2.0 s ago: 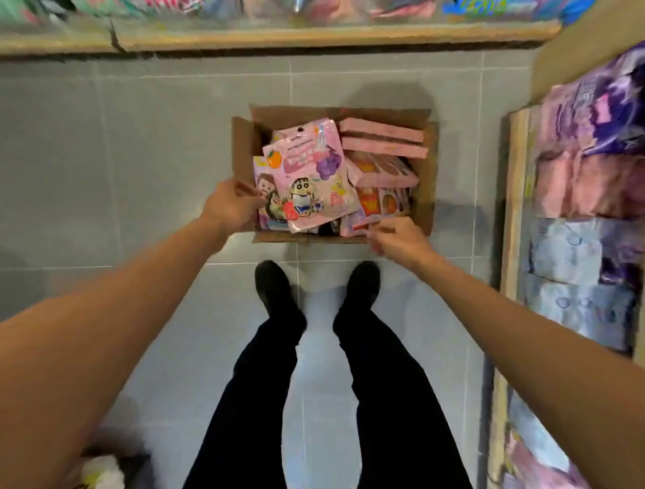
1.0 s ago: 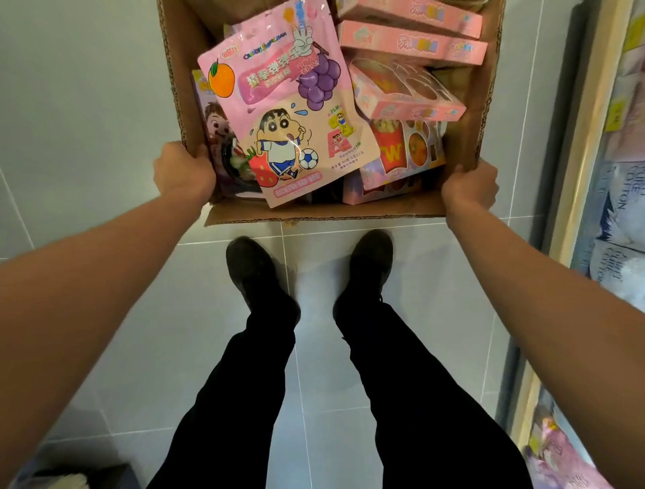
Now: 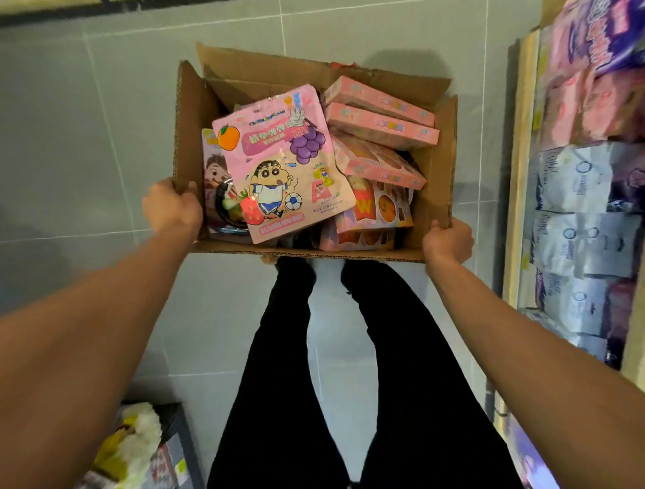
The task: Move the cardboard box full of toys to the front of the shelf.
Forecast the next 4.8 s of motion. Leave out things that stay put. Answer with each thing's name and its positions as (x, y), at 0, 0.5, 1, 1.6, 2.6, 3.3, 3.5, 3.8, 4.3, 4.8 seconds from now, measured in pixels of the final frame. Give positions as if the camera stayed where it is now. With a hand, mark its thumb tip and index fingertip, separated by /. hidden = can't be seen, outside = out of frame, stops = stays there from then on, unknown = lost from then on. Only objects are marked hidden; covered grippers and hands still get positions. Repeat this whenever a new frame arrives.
open cardboard box: (316, 159) (338, 326) outside outside outside outside outside outside outside outside
left hand: (190, 183)/(183, 186) (103, 382)/(98, 360) outside outside outside outside outside outside outside outside
right hand: (441, 222)/(433, 222) (552, 444)/(530, 422) outside outside outside outside outside outside outside outside

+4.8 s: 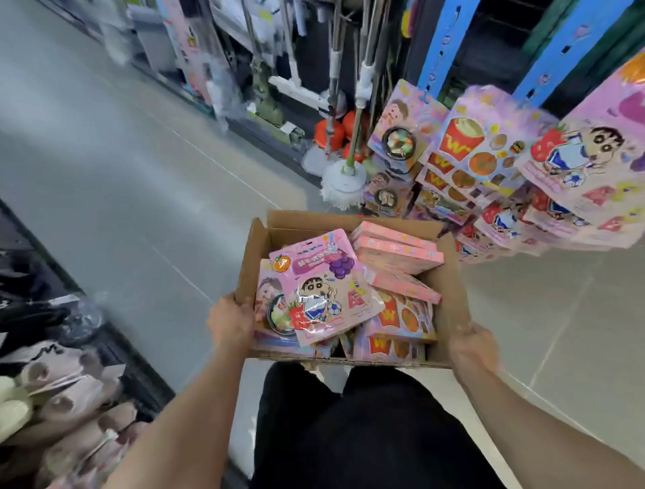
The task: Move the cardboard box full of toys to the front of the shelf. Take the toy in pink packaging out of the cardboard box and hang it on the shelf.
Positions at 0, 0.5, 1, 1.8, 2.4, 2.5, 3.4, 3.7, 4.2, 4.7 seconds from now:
open cardboard box: (353, 290) (364, 253) (373, 258) (384, 268) (377, 267) stops
pink cartoon pouch: (324, 285) (324, 285) (324, 285) (324, 285) (324, 285) (324, 285) (357, 253) (349, 245) (341, 238) (342, 235)
left hand: (249, 298)/(244, 304) (287, 230)/(289, 235) (318, 239)/(318, 245) (336, 247)/(334, 253) (334, 246)/(332, 243) (335, 243)/(334, 236) (342, 271)/(345, 268) (336, 255)/(336, 255) (333, 247)/(333, 242) (335, 245)/(334, 240)
right hand: (455, 333)/(455, 337) (435, 343)/(438, 349) (421, 317)/(422, 319) (421, 322)/(423, 324) (410, 310)/(420, 315) (400, 293)/(407, 297) (372, 285)/(372, 283) (360, 276)/(363, 274) (369, 271)/(379, 274) (370, 260)/(373, 262)

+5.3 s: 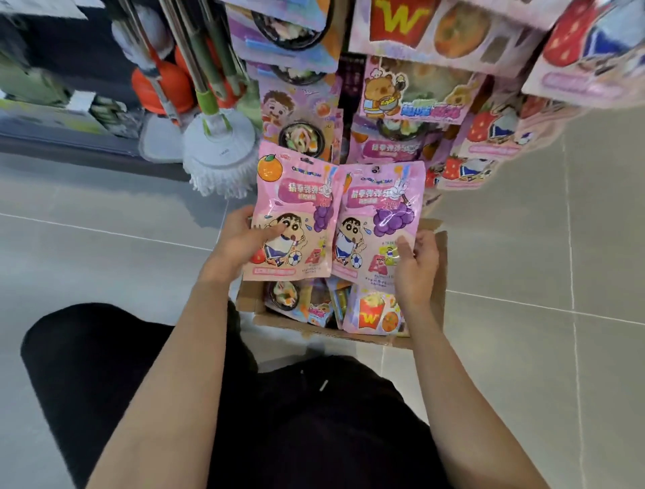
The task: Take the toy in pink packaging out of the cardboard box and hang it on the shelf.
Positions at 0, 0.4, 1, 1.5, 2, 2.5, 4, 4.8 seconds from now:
pink cartoon pouch: (292, 215) (322, 167) hidden hidden hidden hidden hidden hidden
pink cartoon pouch: (377, 224) (463, 204) hidden hidden hidden hidden hidden hidden
left hand: (287, 229)/(282, 217) (299, 195)/(294, 164) unknown
right hand: (401, 238)/(402, 238) (492, 214)/(491, 223) outside unknown

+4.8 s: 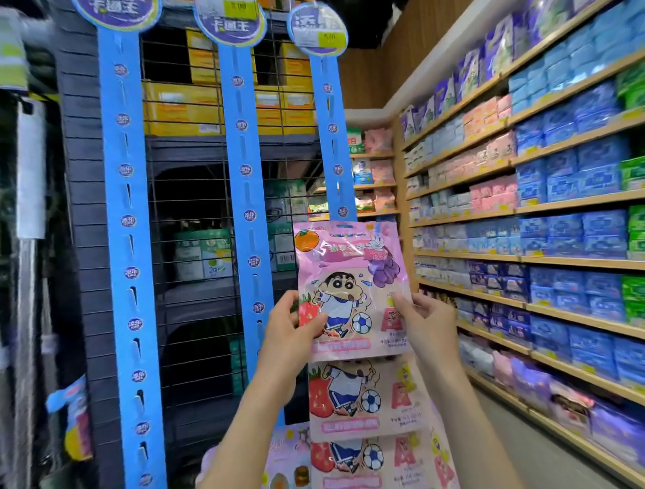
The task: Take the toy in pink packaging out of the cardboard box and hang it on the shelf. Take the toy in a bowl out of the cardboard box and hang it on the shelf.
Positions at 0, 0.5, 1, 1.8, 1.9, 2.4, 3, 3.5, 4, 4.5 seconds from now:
pink cartoon pouch: (352, 290) (359, 308) (347, 308) stops
left hand: (326, 311)/(322, 303) (337, 339)/(328, 341) (309, 402)/(313, 420) outside outside outside outside outside outside outside
right hand: (393, 292)/(385, 301) (402, 313)/(409, 316) (385, 421)/(392, 422) outside outside outside outside outside outside outside

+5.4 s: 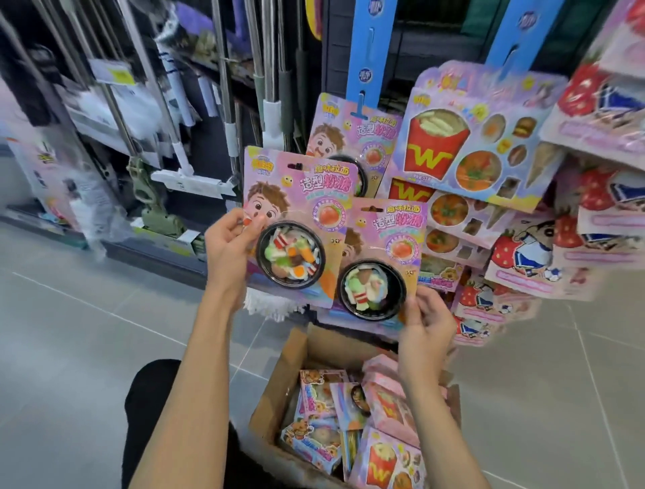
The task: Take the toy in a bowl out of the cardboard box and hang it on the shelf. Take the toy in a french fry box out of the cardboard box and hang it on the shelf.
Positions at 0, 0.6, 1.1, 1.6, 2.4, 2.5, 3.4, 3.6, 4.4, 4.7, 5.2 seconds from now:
bowl toy on pink card: (296, 230) (312, 92) (353, 86) (353, 108) (344, 159) stops
bowl toy on pink card: (378, 270) (438, 156) (444, 174) (425, 182) (386, 34) (377, 30) (365, 44) (358, 40) stops
pink french fry toy box: (383, 365) (383, 365) (383, 365) (383, 365) (383, 365) (383, 365) (383, 365) (383, 365) (383, 365) (383, 365) (412, 373)
left hand: (263, 220)/(266, 223) (272, 80)/(276, 94) (311, 78)/(316, 95) (319, 102)/(324, 117) (327, 51)/(337, 68) (321, 45)/(331, 59) (301, 95)/(309, 106) (289, 144)/(300, 155) (375, 335)/(371, 346) (395, 345)/(387, 347) (383, 359)/(377, 354)
right hand: (410, 296)/(402, 288) (491, 192)/(486, 180) (486, 199)/(481, 196) (457, 213)/(460, 205) (443, 70)/(434, 52) (435, 60)/(427, 48) (403, 100)/(408, 107) (397, 149)/(403, 154) (423, 386)/(422, 385) (420, 392)/(417, 392) (415, 405)/(408, 394)

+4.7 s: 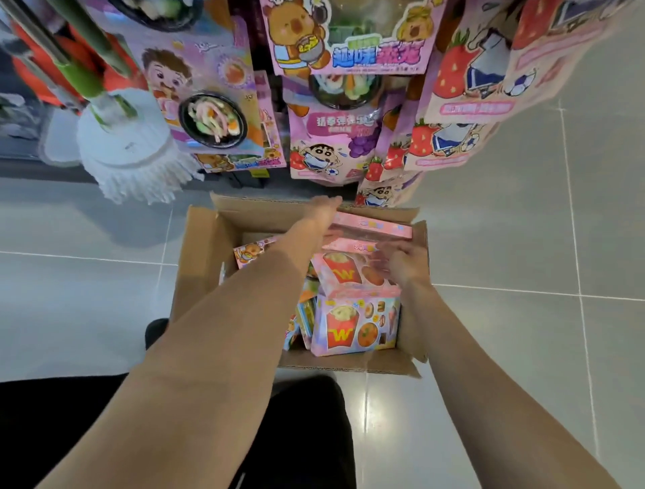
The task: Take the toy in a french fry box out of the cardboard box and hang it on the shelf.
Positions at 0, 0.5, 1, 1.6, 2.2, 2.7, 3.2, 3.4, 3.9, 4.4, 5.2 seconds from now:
pink french fry toy box: (371, 225) (367, 228) (367, 257) (340, 263) hidden hidden hidden hidden hidden hidden hidden
left hand: (340, 198)/(331, 201) (329, 218)/(322, 211) (329, 253)/(322, 238) (278, 281)/(279, 244) (178, 197)/(170, 183) unknown
right hand: (379, 249)/(375, 249) (374, 266)/(364, 256) (366, 257)/(371, 264) (377, 275)/(386, 269) (390, 217)/(387, 200) unknown

